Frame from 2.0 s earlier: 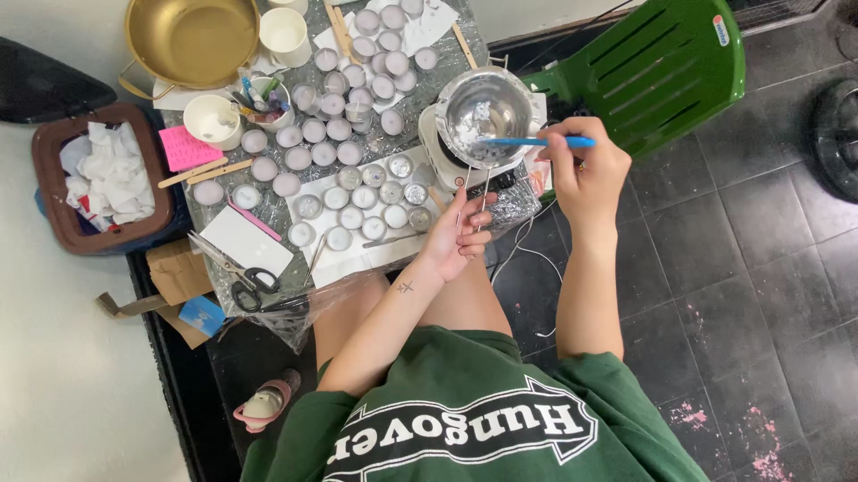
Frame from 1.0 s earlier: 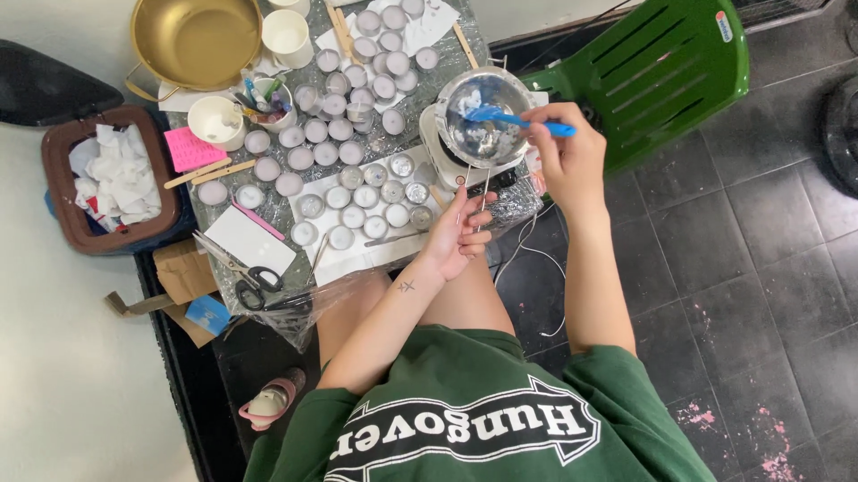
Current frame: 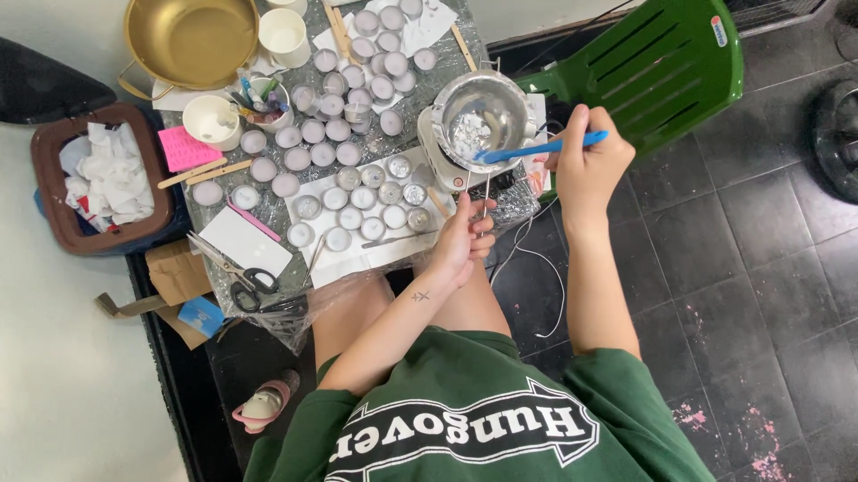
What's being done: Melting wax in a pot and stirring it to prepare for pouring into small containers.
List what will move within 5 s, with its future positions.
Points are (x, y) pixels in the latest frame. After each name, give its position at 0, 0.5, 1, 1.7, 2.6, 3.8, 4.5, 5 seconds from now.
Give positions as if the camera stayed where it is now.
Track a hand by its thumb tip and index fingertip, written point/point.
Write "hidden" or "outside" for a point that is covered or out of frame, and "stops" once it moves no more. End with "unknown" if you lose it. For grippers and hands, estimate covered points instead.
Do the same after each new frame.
blue silicone spatula: (542, 147) (537, 134) (539, 148) (551, 134) (523, 143) (520, 140) (538, 129) (538, 153)
left hand: (463, 195)/(493, 208) (466, 194)/(494, 211) (462, 191)/(492, 207) (456, 193)/(485, 205) (460, 201)/(444, 171) stops
right hand: (579, 106)/(565, 137) (555, 113)/(554, 124) (565, 113)/(560, 135) (582, 93)/(572, 122) (548, 114)/(538, 138) (533, 117)/(532, 134) (548, 111)/(546, 120) (562, 114)/(548, 146)

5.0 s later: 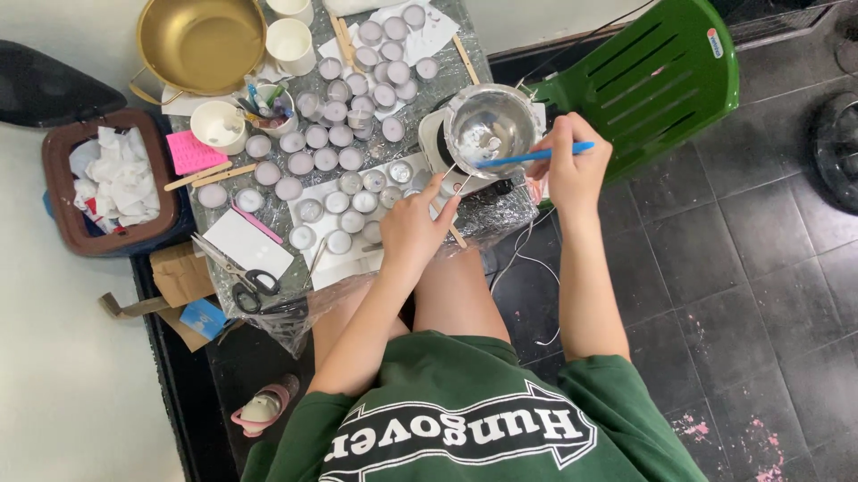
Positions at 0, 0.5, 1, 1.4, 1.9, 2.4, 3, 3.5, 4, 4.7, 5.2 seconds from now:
blue silicone spatula: (536, 155) (534, 151) (525, 144) (554, 144) (523, 141) (526, 143) (537, 133) (549, 138) (526, 150) (540, 133) (540, 148)
right hand: (560, 117)/(546, 149) (569, 118)/(551, 142) (557, 114)/(544, 138) (592, 103)/(569, 133) (551, 112)/(542, 133) (549, 109)/(542, 133) (567, 100)/(550, 125) (581, 96)/(560, 126) (561, 121)/(546, 141) (577, 100)/(555, 121) (575, 108)/(552, 137)

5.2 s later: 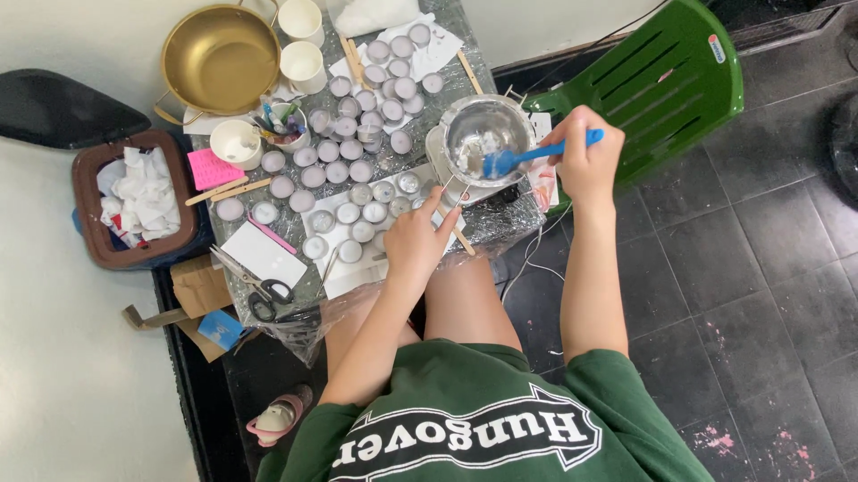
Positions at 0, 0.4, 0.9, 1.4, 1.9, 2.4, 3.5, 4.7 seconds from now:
blue silicone spatula: (543, 151) (535, 137) (549, 144) (529, 155) (525, 151) (533, 142) (511, 137) (523, 137)
right hand: (576, 111)/(554, 140) (562, 107)/(547, 130) (580, 107)/(560, 134) (555, 120)/(542, 145) (543, 116)/(535, 143) (556, 104)/(543, 131) (522, 115)/(523, 132) (540, 100)/(535, 127)

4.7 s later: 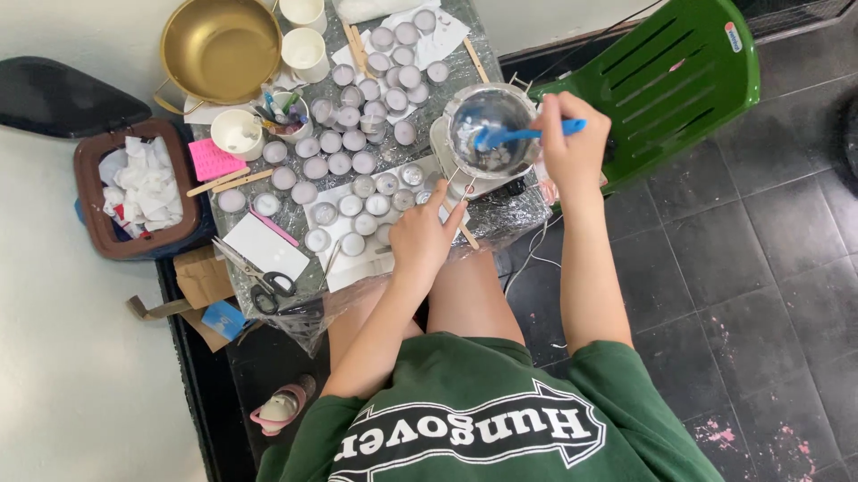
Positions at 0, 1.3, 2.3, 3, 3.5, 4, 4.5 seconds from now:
blue silicone spatula: (530, 134) (524, 152) (515, 141) (550, 157) (546, 139) (526, 146) (505, 140)
right hand: (548, 96)/(542, 124) (538, 117)/(532, 142) (521, 114)/(535, 135) (558, 127)/(563, 149) (573, 105)/(562, 131) (542, 108)/(539, 133) (510, 87)/(515, 113)

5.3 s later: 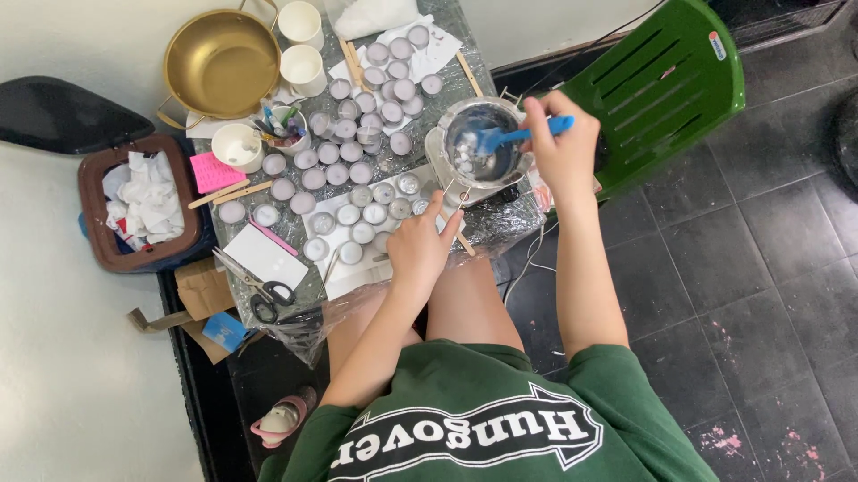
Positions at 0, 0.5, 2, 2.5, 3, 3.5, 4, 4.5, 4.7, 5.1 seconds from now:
blue silicone spatula: (523, 134) (531, 151) (508, 167) (543, 156) (531, 161) (536, 160) (511, 152) (508, 158) (534, 160) (513, 161)
right hand: (528, 101)/(528, 123) (547, 119)/(541, 138) (513, 143)/(522, 158) (555, 124)/(552, 145) (532, 125)/(538, 150) (542, 121)/(538, 148) (512, 131)/(523, 144) (512, 129)/(514, 148) (539, 118)/(533, 143) (513, 135)/(530, 152)

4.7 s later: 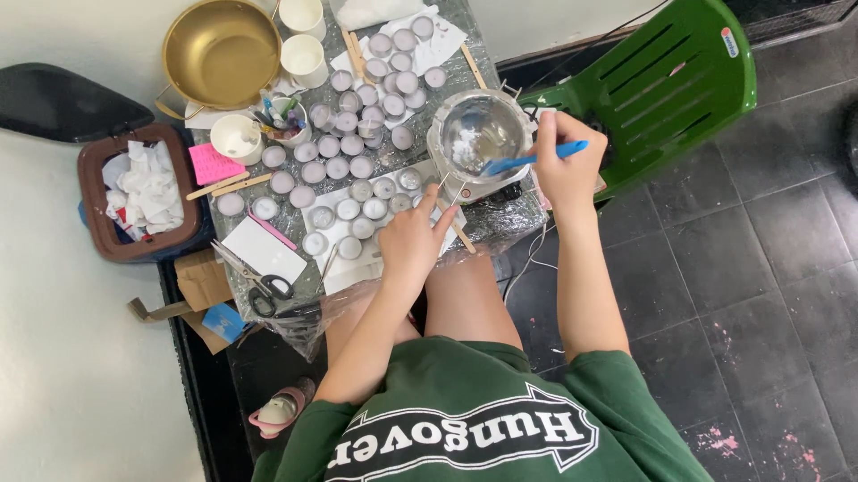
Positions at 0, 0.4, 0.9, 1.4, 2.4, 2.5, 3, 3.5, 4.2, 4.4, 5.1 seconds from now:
blue silicone spatula: (536, 158) (515, 158) (536, 151) (516, 140) (527, 145) (522, 152) (530, 143) (530, 152) (533, 150) (507, 144) (508, 155)
right hand: (542, 115)/(536, 141) (516, 132)/(533, 150) (544, 104)/(536, 135) (520, 108)/(527, 132) (540, 101)/(535, 132) (530, 107)/(521, 131) (542, 100)/(542, 130) (531, 110)/(533, 140) (541, 104)/(540, 134) (505, 121)/(523, 140) (507, 124)/(521, 149)

